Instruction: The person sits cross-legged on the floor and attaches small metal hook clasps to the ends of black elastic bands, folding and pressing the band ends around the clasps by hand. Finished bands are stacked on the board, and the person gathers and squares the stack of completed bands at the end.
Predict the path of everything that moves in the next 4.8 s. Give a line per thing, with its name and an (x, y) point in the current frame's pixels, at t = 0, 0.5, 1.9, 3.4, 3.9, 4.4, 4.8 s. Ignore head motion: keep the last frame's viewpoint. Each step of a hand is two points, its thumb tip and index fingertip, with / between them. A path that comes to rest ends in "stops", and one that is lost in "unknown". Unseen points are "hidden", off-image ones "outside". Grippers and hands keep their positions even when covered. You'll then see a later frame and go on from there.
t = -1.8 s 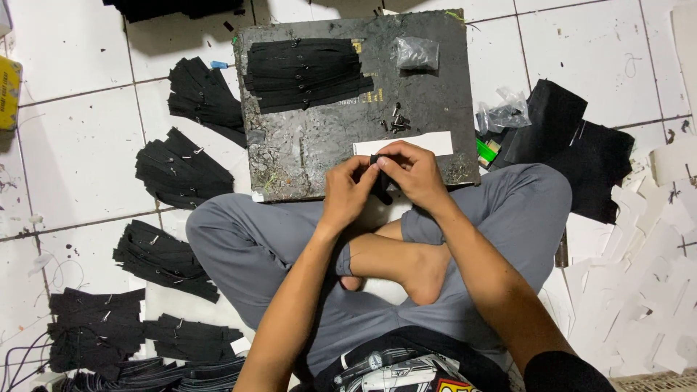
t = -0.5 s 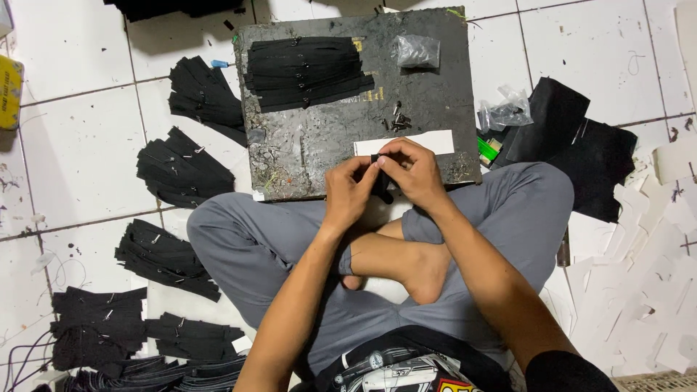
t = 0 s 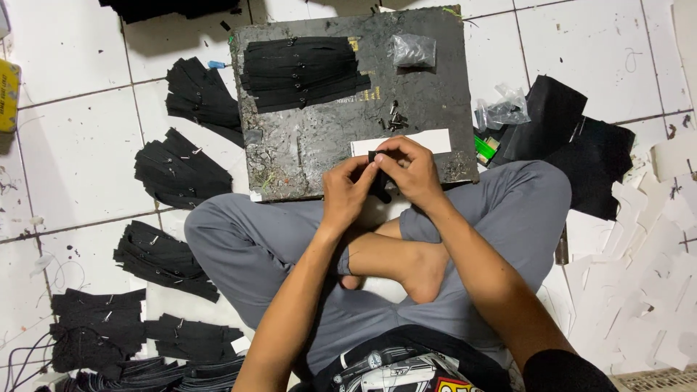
black band with metal clasp: (378, 177) (380, 177) (365, 170) (327, 136) hidden hidden hidden
left hand: (374, 167)/(375, 164) (375, 166)/(378, 165) (356, 152)/(351, 150) (276, 139)/(276, 138) (255, 131)/(226, 118) (296, 140)/(294, 127) (316, 137)/(319, 129)
right hand: (378, 158)/(379, 153) (378, 160)/(378, 156) (374, 170)/(369, 157) (375, 132)/(378, 119) (412, 83)/(408, 67) (384, 124)/(384, 111) (392, 85)/(396, 46)

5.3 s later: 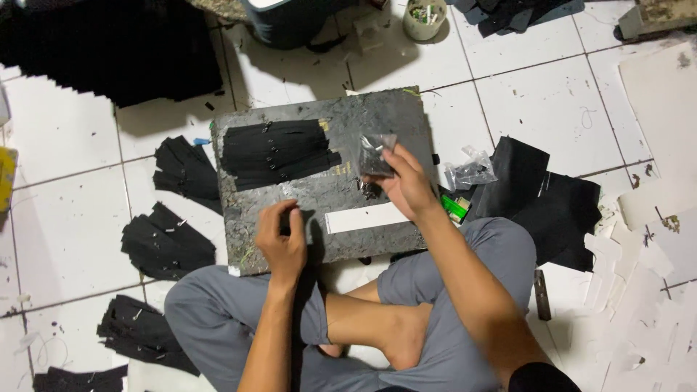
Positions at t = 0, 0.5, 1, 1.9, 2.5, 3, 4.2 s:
small clear plastic bag of clasps: (377, 156) (323, 215) (307, 211) (306, 207) (325, 200) (343, 213) (353, 234)
left hand: (295, 207)/(298, 202) (301, 210)/(305, 214) (264, 203)/(279, 198) (293, 198)/(305, 200) (349, 222)/(352, 227) (345, 233)/(348, 236) (335, 227)/(338, 229)
right hand: (383, 147)/(373, 140) (333, 206)/(326, 194) (359, 199)/(361, 184) (378, 175)/(378, 175) (360, 200)/(355, 203) (355, 197)/(346, 204) (368, 220)/(367, 206)

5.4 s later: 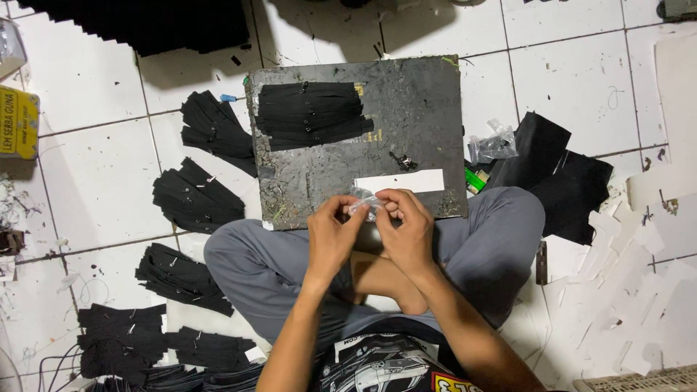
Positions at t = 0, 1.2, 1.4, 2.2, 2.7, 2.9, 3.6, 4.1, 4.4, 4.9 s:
small clear plastic bag of clasps: (366, 206) (359, 214) (355, 212) (354, 217) (356, 220) (357, 218) (356, 215) (357, 215) (352, 215) (358, 236)
bunch of small metal clasps: (404, 162) (390, 170) (389, 172) (351, 210) hidden hidden hidden hidden hidden hidden
left hand: (367, 209)/(359, 206) (352, 219)/(351, 209) (347, 219)/(347, 210) (348, 215)/(350, 208) (347, 218)/(349, 210) (344, 220)/(346, 212) (345, 224)/(346, 213) (345, 219)/(346, 209) (339, 222)/(336, 207) (340, 237)/(343, 228)
right hand: (382, 208)/(377, 196) (390, 176)/(387, 165) (388, 175)/(387, 168) (364, 220)/(356, 212) (372, 219)/(355, 217) (397, 198)/(380, 198) (386, 185)/(386, 186) (371, 215)/(373, 198) (366, 218)/(366, 209) (371, 228)/(379, 227)

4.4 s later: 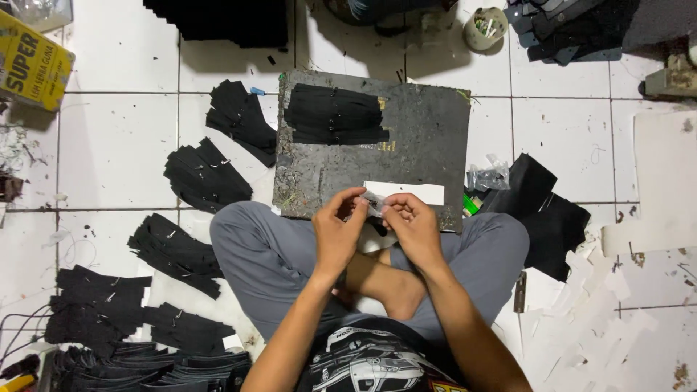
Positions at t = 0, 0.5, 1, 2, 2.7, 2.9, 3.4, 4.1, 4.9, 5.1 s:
small clear plastic bag of clasps: (375, 204) (383, 218) (388, 220) (393, 205) (393, 197) (392, 194) (389, 194) (387, 193) (395, 206) (396, 204)
left hand: (365, 205)/(366, 191) (370, 214)/(376, 204) (366, 222)/(391, 192) (373, 221)/(392, 198) (380, 198)/(384, 193) (374, 196)/(379, 196) (373, 197)/(379, 203) (378, 193)/(378, 182) (380, 202)/(385, 198) (397, 206)/(378, 197)
right hand: (385, 211)/(385, 204) (393, 216)/(400, 216) (406, 229)/(398, 207) (399, 214)/(401, 205) (395, 209)/(402, 199) (406, 202)/(402, 202) (398, 205)/(395, 209) (398, 199)/(397, 194) (413, 204)/(414, 214) (412, 206)/(413, 217)

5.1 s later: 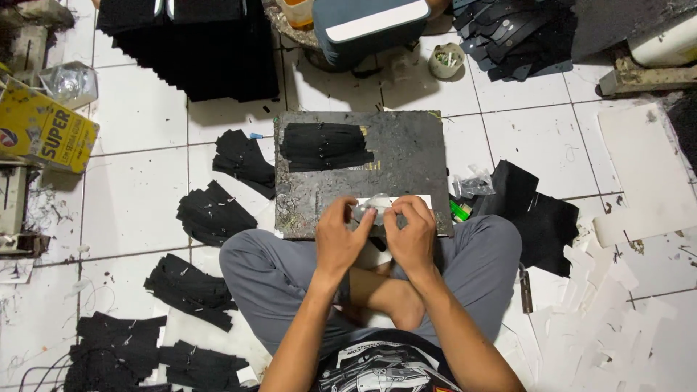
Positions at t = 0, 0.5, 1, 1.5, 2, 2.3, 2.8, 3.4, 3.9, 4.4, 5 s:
small clear plastic bag of clasps: (374, 209) (370, 215) (369, 216) (377, 210) (378, 209) (379, 215) (374, 211) (363, 219) (365, 225) (374, 223) (377, 223)
left hand: (374, 210)/(357, 205) (358, 211)/(353, 221) (355, 230)/(358, 191) (366, 228)/(368, 210) (375, 231)/(371, 213) (367, 215)/(367, 216) (362, 206)/(359, 207) (354, 211)/(336, 192) (348, 200)/(350, 186) (374, 235)/(368, 217) (369, 225)/(367, 214)
right hand: (389, 211)/(391, 219) (379, 212)/(394, 211) (387, 210)/(390, 218) (403, 216)/(397, 195) (383, 214)/(384, 219) (380, 208)/(380, 216) (381, 201)/(377, 210) (366, 234)/(362, 209) (370, 233)/(375, 210) (376, 230)/(382, 204) (379, 234)/(381, 213)

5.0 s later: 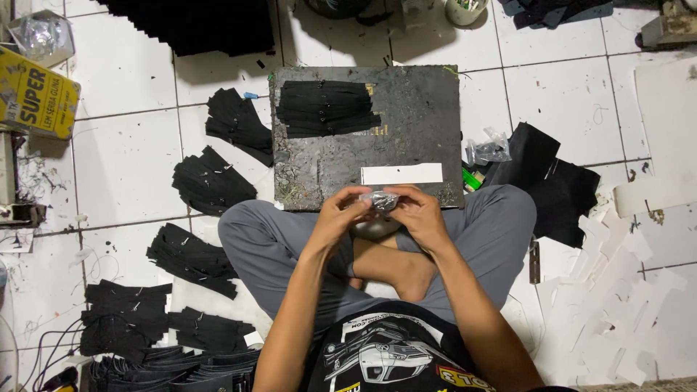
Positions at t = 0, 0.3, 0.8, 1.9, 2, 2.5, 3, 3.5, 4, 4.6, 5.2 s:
stack of black bands with clasps: (326, 109) (326, 109) (326, 109) (326, 109) (326, 109) (326, 109) (314, 116) (344, 136) (357, 165) (324, 164) (220, 158)
small clear plastic bag of clasps: (380, 201) (380, 196) (396, 182) (412, 155) stops
left hand: (372, 204)/(369, 191) (380, 202)/(374, 185) (398, 194)/(386, 164) (360, 166)/(357, 150) (347, 171)/(344, 157) (326, 173)/(320, 162) (319, 179)/(320, 168) (320, 170)/(323, 164) (329, 166)/(336, 154) (270, 161)/(275, 142) (176, 191)/(179, 178)
right hand: (382, 212)/(385, 190) (391, 205)/(392, 182) (402, 188)/(414, 167) (396, 166)/(411, 136) (384, 173)/(402, 141) (348, 158)/(358, 110) (323, 141)/(312, 102) (336, 141)/(338, 118) (367, 157)/(356, 156) (316, 160)/(316, 150) (208, 170)/(215, 152)

